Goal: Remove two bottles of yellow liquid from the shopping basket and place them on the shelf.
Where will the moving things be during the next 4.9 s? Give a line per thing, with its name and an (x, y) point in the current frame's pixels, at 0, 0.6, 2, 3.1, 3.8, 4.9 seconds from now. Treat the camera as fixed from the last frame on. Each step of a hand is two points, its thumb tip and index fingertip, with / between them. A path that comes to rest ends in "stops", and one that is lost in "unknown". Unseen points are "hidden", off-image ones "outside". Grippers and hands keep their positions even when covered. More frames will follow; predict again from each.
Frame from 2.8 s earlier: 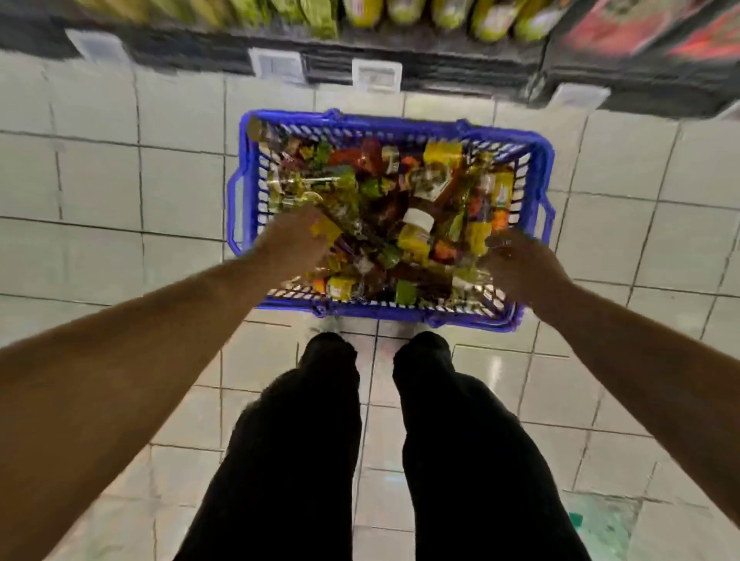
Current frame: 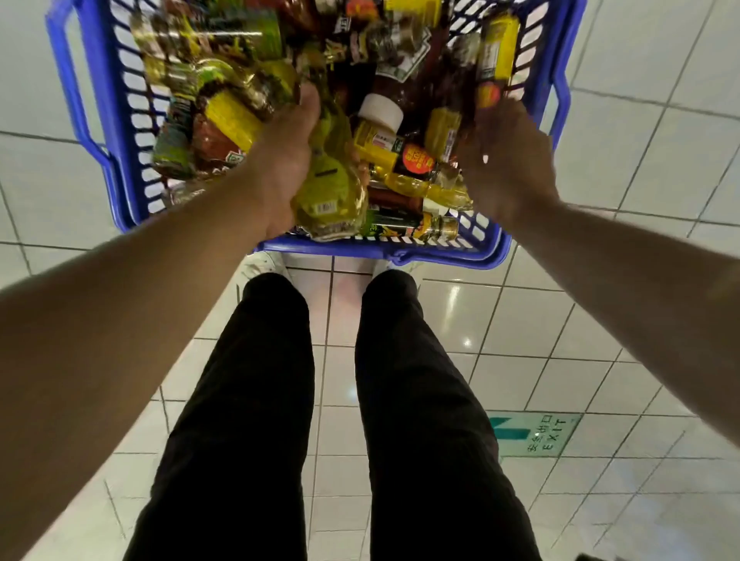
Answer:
gourd-shaped bottle of yellow oil: (327, 162) (320, 185) hidden hidden hidden hidden
left hand: (314, 83)/(337, 122) (321, 118)/(352, 162) unknown
right hand: (475, 144)/(479, 119) (470, 212)/(467, 194) unknown

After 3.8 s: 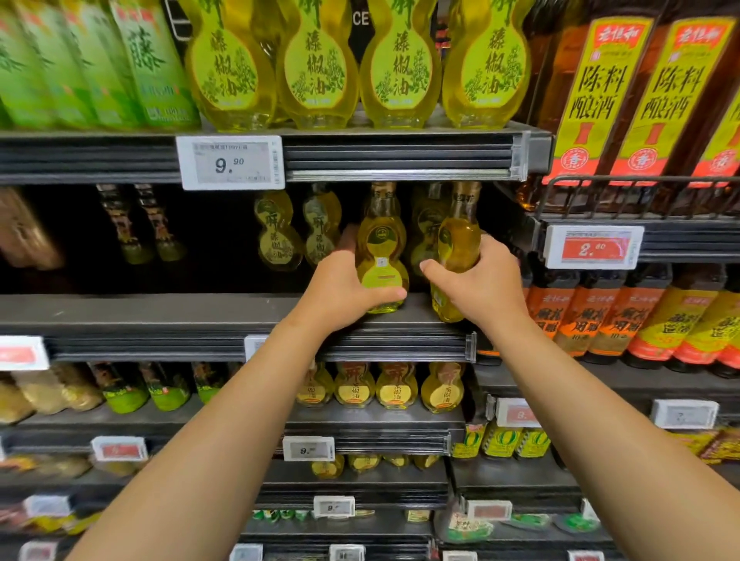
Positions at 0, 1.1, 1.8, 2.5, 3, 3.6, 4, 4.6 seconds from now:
gourd-shaped bottle of yellow oil: (456, 254) (440, 254) stops
left hand: (407, 292)/(375, 279) (309, 348)/(300, 326) outside outside outside outside outside outside
right hand: (426, 260)/(445, 262) (446, 361)/(473, 326) outside outside outside outside outside outside

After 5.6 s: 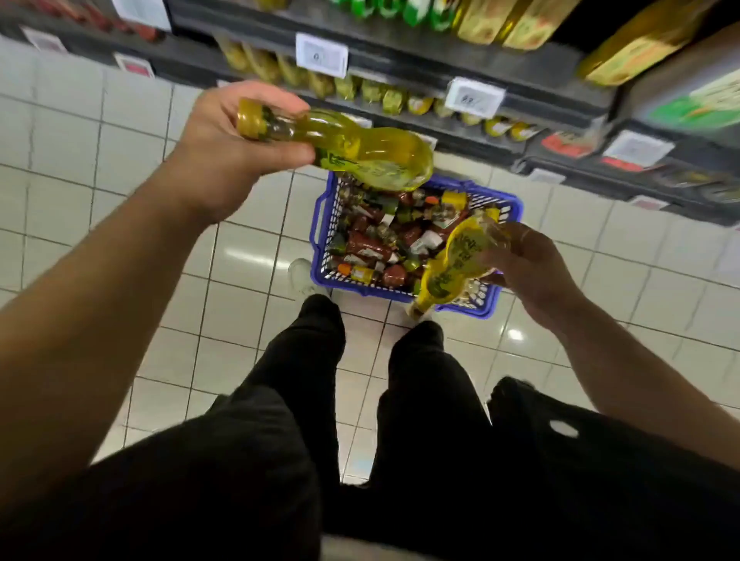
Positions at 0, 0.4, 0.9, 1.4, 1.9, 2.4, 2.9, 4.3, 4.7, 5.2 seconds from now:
gourd-shaped bottle of yellow oil: (345, 147) (509, 210) hidden hidden hidden hidden hidden hidden hidden hidden
gourd-shaped bottle of yellow oil: (458, 261) outside hidden hidden hidden hidden hidden hidden hidden hidden
left hand: (311, 162)/(313, 129) outside/(665, 15) unknown
right hand: (475, 256)/(469, 241) outside unknown

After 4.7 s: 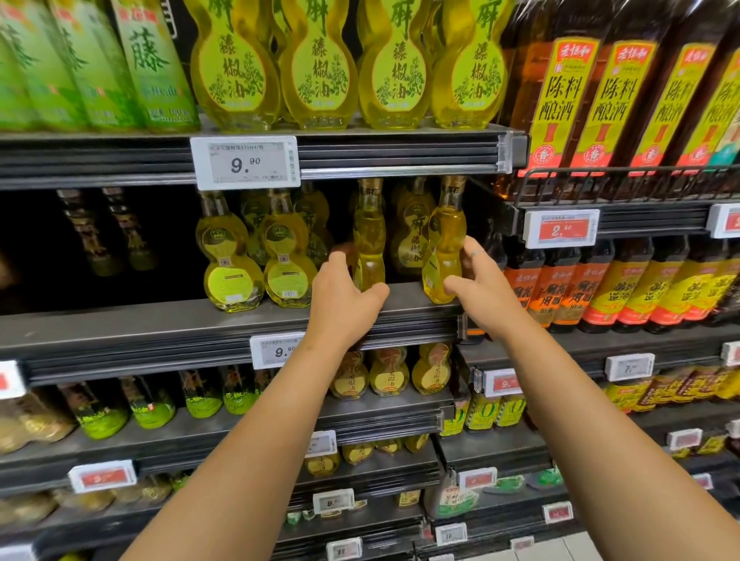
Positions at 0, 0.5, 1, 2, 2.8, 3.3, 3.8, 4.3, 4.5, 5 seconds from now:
gourd-shaped bottle of yellow oil: (229, 256) (229, 256) (229, 256) (229, 256) (229, 256) (224, 252) (201, 252) (216, 252) (217, 253) (245, 252)
left hand: (382, 283)/(356, 273) (387, 278)/(360, 268) (372, 270)/(360, 271) (373, 269)/(366, 275) (241, 279)/(199, 260) (243, 280)/(220, 266) (227, 265)/(212, 270) (242, 273)/(223, 270) (248, 272)/(230, 265) (268, 282)/(247, 270)
right hand: (441, 284)/(431, 247) (418, 286)/(444, 237) (413, 285)/(448, 245) (426, 279)/(444, 246) (285, 293)/(315, 249) (282, 270)/(309, 274) (256, 276)/(291, 271) (255, 284)/(307, 264) (288, 282)/(309, 258) (313, 262)/(318, 275)

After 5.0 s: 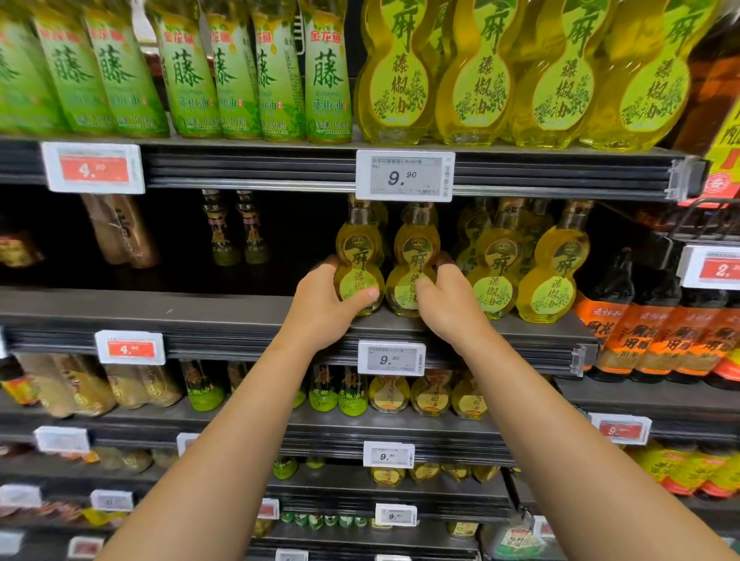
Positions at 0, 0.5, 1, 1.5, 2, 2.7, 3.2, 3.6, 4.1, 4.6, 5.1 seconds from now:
gourd-shaped bottle of yellow oil: (555, 266) (555, 266) (551, 266) (545, 266) (546, 265) (537, 263) stops
gourd-shaped bottle of yellow oil: (360, 258) (360, 260) (365, 257) (378, 257) (383, 256) (374, 256) (370, 258) (358, 261) (370, 257) (378, 257) (376, 256)
gourd-shaped bottle of yellow oil: (414, 261) (431, 260) (431, 260) (431, 260) (431, 260) (436, 254) (421, 257) (413, 259) (424, 262) (430, 261) (425, 254)
left hand: (377, 289)/(357, 275) (383, 299)/(362, 270) (396, 295)/(365, 291) (410, 294)/(387, 282) (416, 288)/(411, 282) (402, 293)/(394, 281) (398, 291)/(396, 268) (386, 290)/(365, 289) (405, 293)/(393, 282) (408, 295)/(400, 283) (344, 305)/(341, 286)
right hand: (421, 274)/(425, 288) (519, 289)/(541, 269) (530, 299)/(565, 270) (525, 297)/(561, 268) (503, 289)/(584, 243) (407, 268)/(436, 258) (408, 280)/(422, 281) (389, 287)/(430, 269) (422, 300)/(449, 265) (424, 300)/(455, 269) (442, 362)/(448, 333)

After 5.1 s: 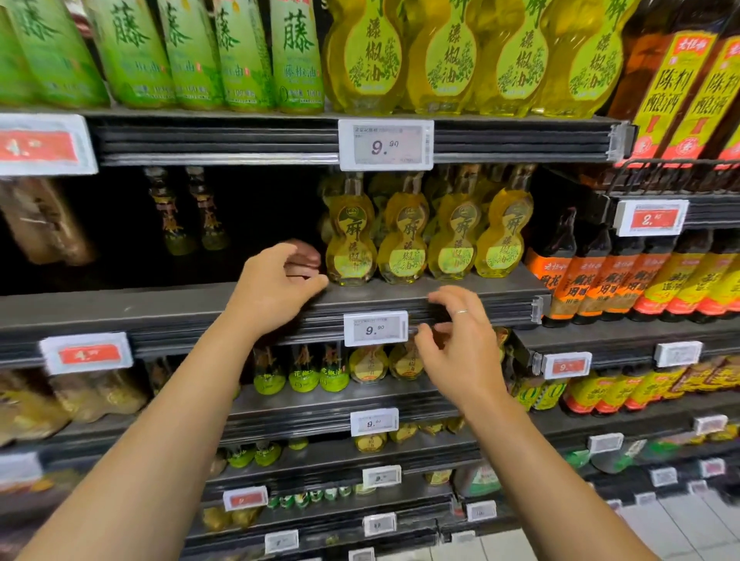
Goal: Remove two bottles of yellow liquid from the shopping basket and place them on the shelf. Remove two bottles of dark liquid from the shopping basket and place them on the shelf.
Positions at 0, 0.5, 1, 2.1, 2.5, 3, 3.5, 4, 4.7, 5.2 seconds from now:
slim dark-labelled green bottle: hidden hidden hidden outside outside outside outside outside (36, 328) (96, 242)
slim dark-labelled green bottle: hidden hidden hidden outside outside outside outside outside (162, 326) (141, 244)
left hand: (323, 282)/(319, 264) (297, 435)/(296, 422) outside outside outside outside outside outside (50, 328)/(58, 305) (115, 254)/(104, 244)
right hand: (424, 326)/(426, 298) (479, 438)/(474, 413) outside outside outside (419, 557)/(406, 556) outside outside (127, 295)/(141, 311) (107, 218)/(113, 220)

